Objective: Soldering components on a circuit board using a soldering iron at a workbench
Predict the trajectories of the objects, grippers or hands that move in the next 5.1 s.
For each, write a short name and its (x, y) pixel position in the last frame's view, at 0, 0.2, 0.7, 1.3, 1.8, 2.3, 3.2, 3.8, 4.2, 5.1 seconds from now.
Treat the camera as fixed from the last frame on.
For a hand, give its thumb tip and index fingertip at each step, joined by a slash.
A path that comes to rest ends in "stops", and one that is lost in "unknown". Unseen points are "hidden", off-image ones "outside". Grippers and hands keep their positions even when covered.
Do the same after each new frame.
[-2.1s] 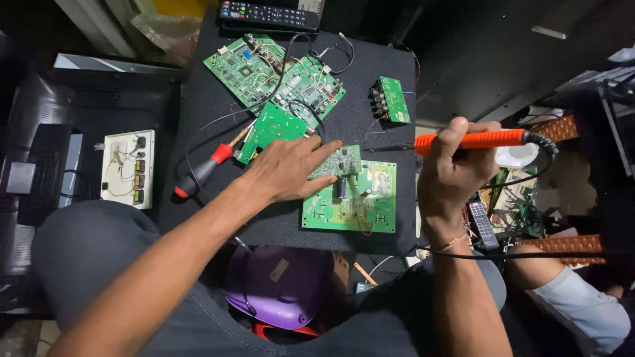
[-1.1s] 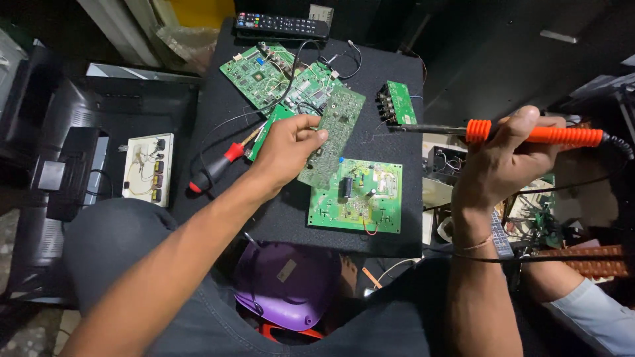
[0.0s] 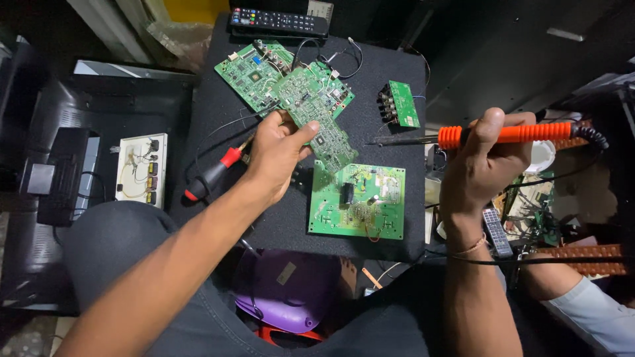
orange soldering iron: (451, 138) (438, 140) (426, 144) (414, 147) (411, 149) (410, 150) (423, 147) stops
long narrow green circuit board: (315, 119) (312, 118) (311, 124) (312, 127) (313, 128) (314, 129) (322, 130) (322, 129) (319, 130) (315, 132)
left hand: (316, 124)/(301, 123) (316, 122)/(299, 121) (316, 122)/(295, 129) (320, 126)/(301, 133) (321, 127)/(301, 135) (322, 130)/(302, 138) (329, 138)/(317, 128) (330, 137)/(319, 127) (320, 134)/(311, 131) (319, 132)/(305, 134)
right hand: (498, 112)/(486, 131) (477, 112)/(469, 134) (464, 112)/(451, 133) (446, 114)/(440, 136) (444, 117)/(438, 137) (446, 123)/(436, 141) (463, 116)/(453, 133) (467, 119)/(457, 135) (468, 121)/(459, 137) (469, 128)/(458, 141)

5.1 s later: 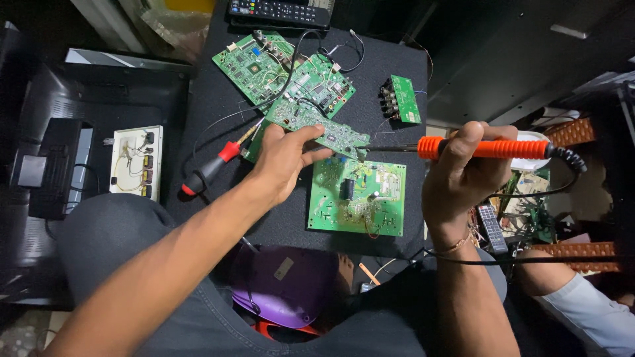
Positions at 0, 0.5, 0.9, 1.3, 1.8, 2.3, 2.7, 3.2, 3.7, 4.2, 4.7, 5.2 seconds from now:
orange soldering iron: (430, 148) (429, 149) (429, 149) (418, 150) (407, 148) (403, 158) (408, 163) (410, 170) (407, 168) (409, 165) (413, 159) (416, 161)
long narrow green circuit board: (316, 127) (317, 127) (317, 127) (314, 127) (311, 136) (316, 141) (318, 143) stops
left hand: (320, 127)/(306, 128) (319, 126)/(303, 125) (320, 128)/(304, 126) (317, 127)/(300, 129) (318, 139)/(305, 144) (320, 148)/(304, 166) (327, 151)/(327, 173) (320, 154)/(324, 168) (319, 151)/(324, 161) (319, 151)/(325, 166) (319, 150)/(324, 162) (320, 149)/(322, 160)
right hand: (476, 126)/(464, 139) (474, 128)/(461, 138) (474, 129)/(463, 144) (460, 129)/(451, 147) (444, 127)/(435, 144) (441, 138)/(431, 156) (442, 144)/(436, 162) (444, 151)/(438, 165) (441, 151)/(438, 164) (446, 148)/(437, 163) (451, 137)/(440, 154) (455, 136)/(443, 156)

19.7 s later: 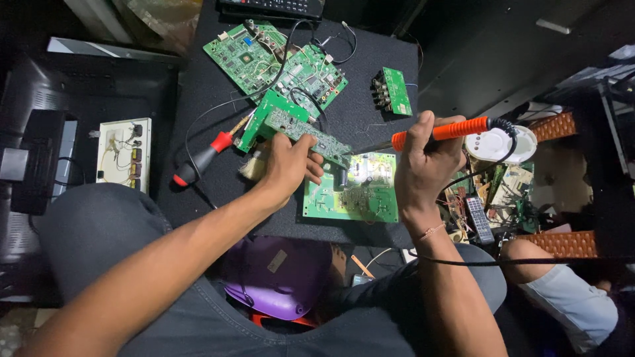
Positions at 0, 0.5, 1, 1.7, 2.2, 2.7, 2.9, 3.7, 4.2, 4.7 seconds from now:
right hand: (434, 115)/(426, 133) (447, 117)/(437, 134) (437, 119)/(428, 138) (436, 120)/(430, 142) (442, 120)/(431, 139) stops

